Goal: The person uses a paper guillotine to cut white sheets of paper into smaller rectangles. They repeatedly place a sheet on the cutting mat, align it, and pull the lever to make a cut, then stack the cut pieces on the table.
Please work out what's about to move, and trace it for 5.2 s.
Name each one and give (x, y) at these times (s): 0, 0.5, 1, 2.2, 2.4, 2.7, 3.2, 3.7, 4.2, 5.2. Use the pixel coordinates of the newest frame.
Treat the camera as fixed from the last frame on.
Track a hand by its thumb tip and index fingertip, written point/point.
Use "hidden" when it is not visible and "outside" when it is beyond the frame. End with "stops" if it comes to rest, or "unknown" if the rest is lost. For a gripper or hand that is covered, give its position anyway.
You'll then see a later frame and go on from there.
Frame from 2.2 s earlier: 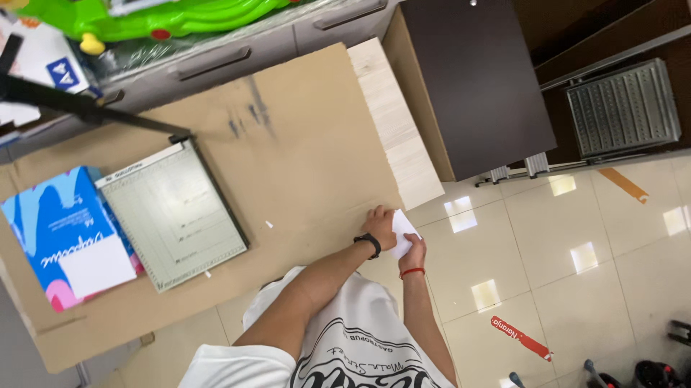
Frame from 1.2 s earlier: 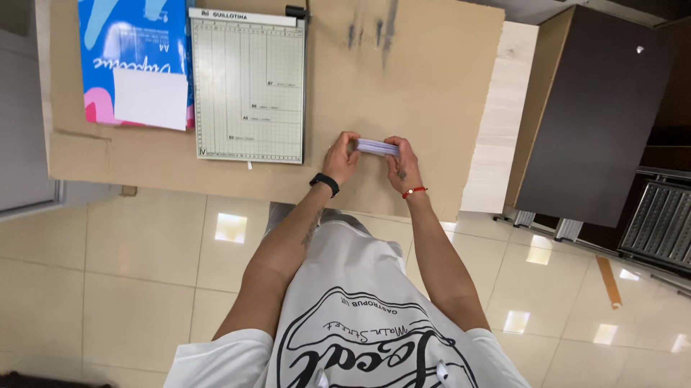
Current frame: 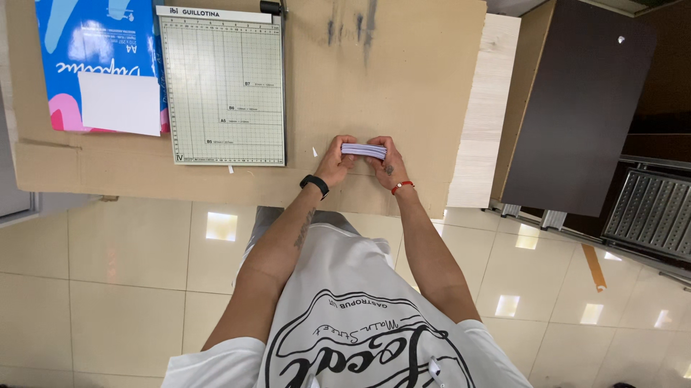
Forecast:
stack of small white paper rectangles: (363, 150) (361, 150) (367, 155) (436, 158) stops
white paper sheet: (120, 103) (120, 103) (120, 103) (120, 103) (120, 103) (120, 103) (126, 101) (120, 93) (204, 86) (271, 74)
left hand: (350, 154)/(353, 140) (351, 154)/(355, 141) (355, 158)/(360, 149) (318, 174)/(315, 162) (254, 166)/(253, 155) (178, 169)/(176, 160) (125, 164)/(124, 155) (114, 154)/(113, 145) (181, 139)/(180, 121) (228, 86)/(228, 63)
right hand: (365, 159)/(371, 141) (367, 160)/(365, 145) (374, 167)/(377, 152) (386, 179)/(386, 191) (312, 147)/(318, 154) (173, 138)/(184, 132) (150, 134)/(139, 105) (143, 116)/(143, 108) (206, 103)/(215, 97) (300, 99)/(303, 100)

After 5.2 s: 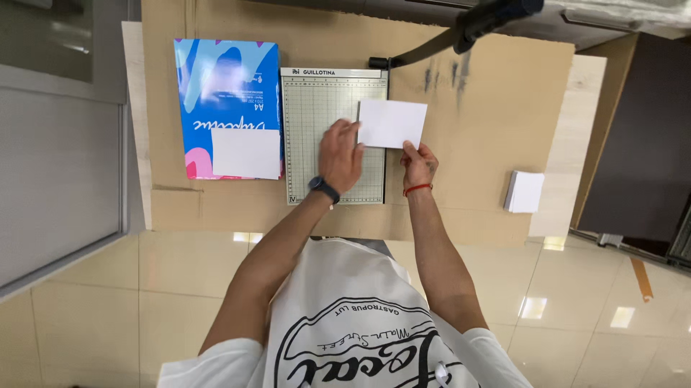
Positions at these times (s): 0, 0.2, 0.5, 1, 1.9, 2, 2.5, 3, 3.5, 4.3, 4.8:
black guillotine lever: (459, 36) (459, 36) (459, 36) (459, 36) (459, 36) (459, 36) (495, 14) (413, 149) (400, 162) (475, 31) (472, 20)
white paper sheet: (391, 124) (390, 116) (391, 113) (392, 112) (396, 111) (398, 109) (404, 106) (399, 103) (399, 103) (388, 99) (383, 99)
left hand: (362, 141)/(361, 120) (376, 129)/(385, 109) (377, 129)/(381, 110) (379, 126)/(381, 109) (386, 126)/(388, 107) (388, 125)/(390, 106) (394, 120)/(398, 98) (387, 119)/(391, 97) stops
right hand: (404, 140)/(407, 141) (402, 133)/(405, 132) (402, 129)/(405, 130) (403, 129)/(405, 132) (414, 141)/(411, 145) (418, 148)/(413, 155) outside (414, 219)/(425, 202) (392, 220)/(401, 235) (540, 55)/(449, 61) (401, 149)/(394, 152)

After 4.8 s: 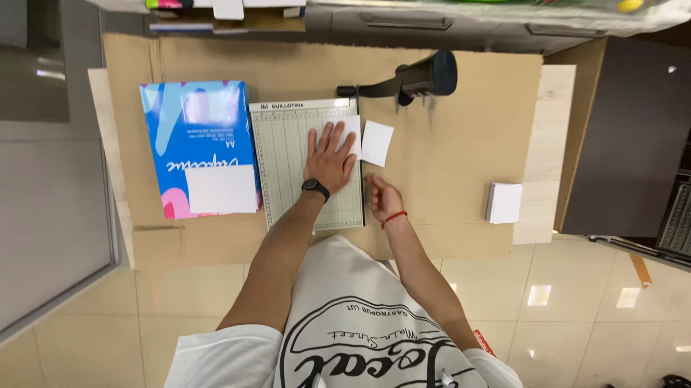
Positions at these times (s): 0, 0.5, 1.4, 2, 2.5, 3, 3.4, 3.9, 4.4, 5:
white paper sheet: (347, 134) (345, 131) (351, 130) (373, 145) (392, 151) (398, 159) (402, 173) (428, 225) (439, 220) (443, 213)
small white cut paper piece: (376, 142) (375, 142) (388, 147) (397, 147) hidden hidden hidden hidden hidden hidden
left hand: (357, 152)/(355, 132) (355, 153)/(352, 133) (360, 152)/(358, 131) (361, 157)/(363, 132) (370, 151)/(364, 135) (385, 170)/(398, 135) (392, 164)/(396, 155) (420, 221)/(422, 213) (422, 213)/(433, 209) (429, 213)/(437, 205)
right hand: (373, 174)/(367, 177) (363, 155)/(362, 162) (372, 157)/(375, 171) (379, 160)/(379, 162) (396, 200)/(395, 202) (415, 256)/(413, 254) (424, 253)/(423, 251) (438, 229)/(443, 222) (450, 222)/(451, 216) (450, 210)/(447, 203)

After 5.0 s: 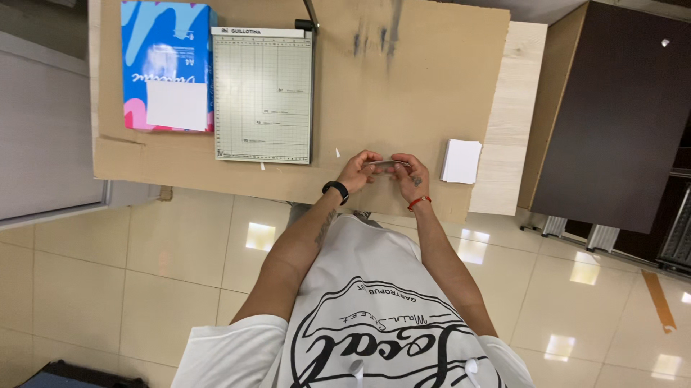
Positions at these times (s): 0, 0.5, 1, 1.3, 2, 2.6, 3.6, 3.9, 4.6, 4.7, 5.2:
stack of small white paper rectangles: (461, 162) (461, 162) (461, 162) (461, 162) (461, 162) (461, 162) (461, 162) (449, 159) stops
white paper sheet: (385, 163) (385, 164) (388, 163) (390, 170) (428, 200) (452, 160) hidden hidden hidden hidden hidden
left hand: (375, 165)/(383, 157) (374, 163)/(384, 156) (378, 162)/(391, 156) (377, 166)/(391, 164) (418, 187)/(434, 197) (410, 160)/(421, 152) (418, 167)/(423, 153) (429, 164)/(429, 148) (440, 167)/(435, 141) (439, 167)/(434, 141) (435, 166)/(431, 146)
right hand: (396, 163)/(392, 154) (393, 165)/(390, 156) (393, 164)/(391, 157) (409, 168)/(410, 171) (434, 198)/(434, 194) (462, 166)/(466, 167) (460, 173)/(464, 177) (462, 159)/(469, 155) (456, 160)/(465, 150) (455, 161)/(465, 150) (463, 158)/(465, 152)

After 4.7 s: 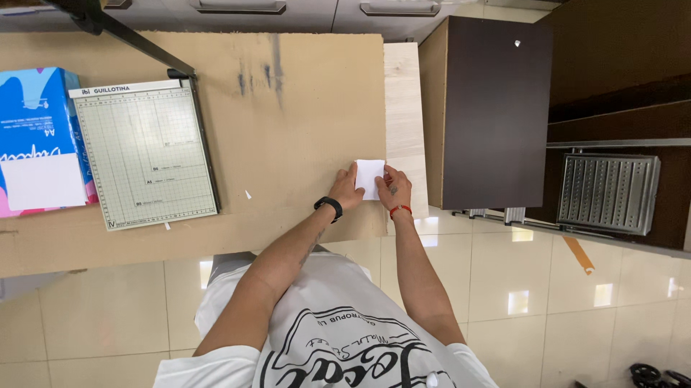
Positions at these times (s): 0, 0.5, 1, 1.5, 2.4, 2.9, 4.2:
left hand: (362, 189)/(353, 164) (359, 188)/(352, 168) (361, 188)/(355, 168) (358, 192)/(350, 169) (350, 196)/(341, 177) (243, 202)/(244, 198) (21, 230)/(6, 203)
right hand: (377, 178)/(384, 166) (384, 173)/(385, 167) (381, 175)/(384, 166) (380, 173)/(383, 162) (389, 183)/(394, 173) (301, 206)/(303, 198) (100, 200)/(88, 187)

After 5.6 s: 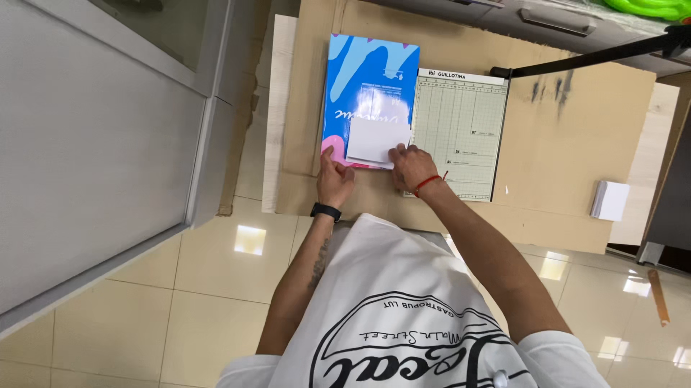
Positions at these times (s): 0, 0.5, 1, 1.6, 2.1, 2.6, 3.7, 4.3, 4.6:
black guillotine lever: (615, 54) (615, 54) (615, 54) (615, 54) (615, 54) (615, 54) (615, 54) (615, 54) outside
white paper sheet: (379, 141) (414, 157) (479, 179) (492, 177) (502, 160) (504, 124) (506, 116) (520, 115) (524, 111)
left hand: (350, 170)/(331, 147) (374, 163)/(390, 155) (445, 172)/(448, 171) (461, 174)/(465, 171) (478, 170)/(476, 163) (490, 136)/(499, 119) (499, 129)/(503, 113) (504, 129)/(509, 111) (509, 125)/(515, 106)
right hand: (398, 172)/(395, 157) (456, 160)/(444, 152) (499, 193)/(499, 187) (508, 177)/(508, 174) (513, 173)/(510, 172) (513, 141)/(511, 144) (510, 137)/(509, 140) (509, 150)/(507, 155) outside

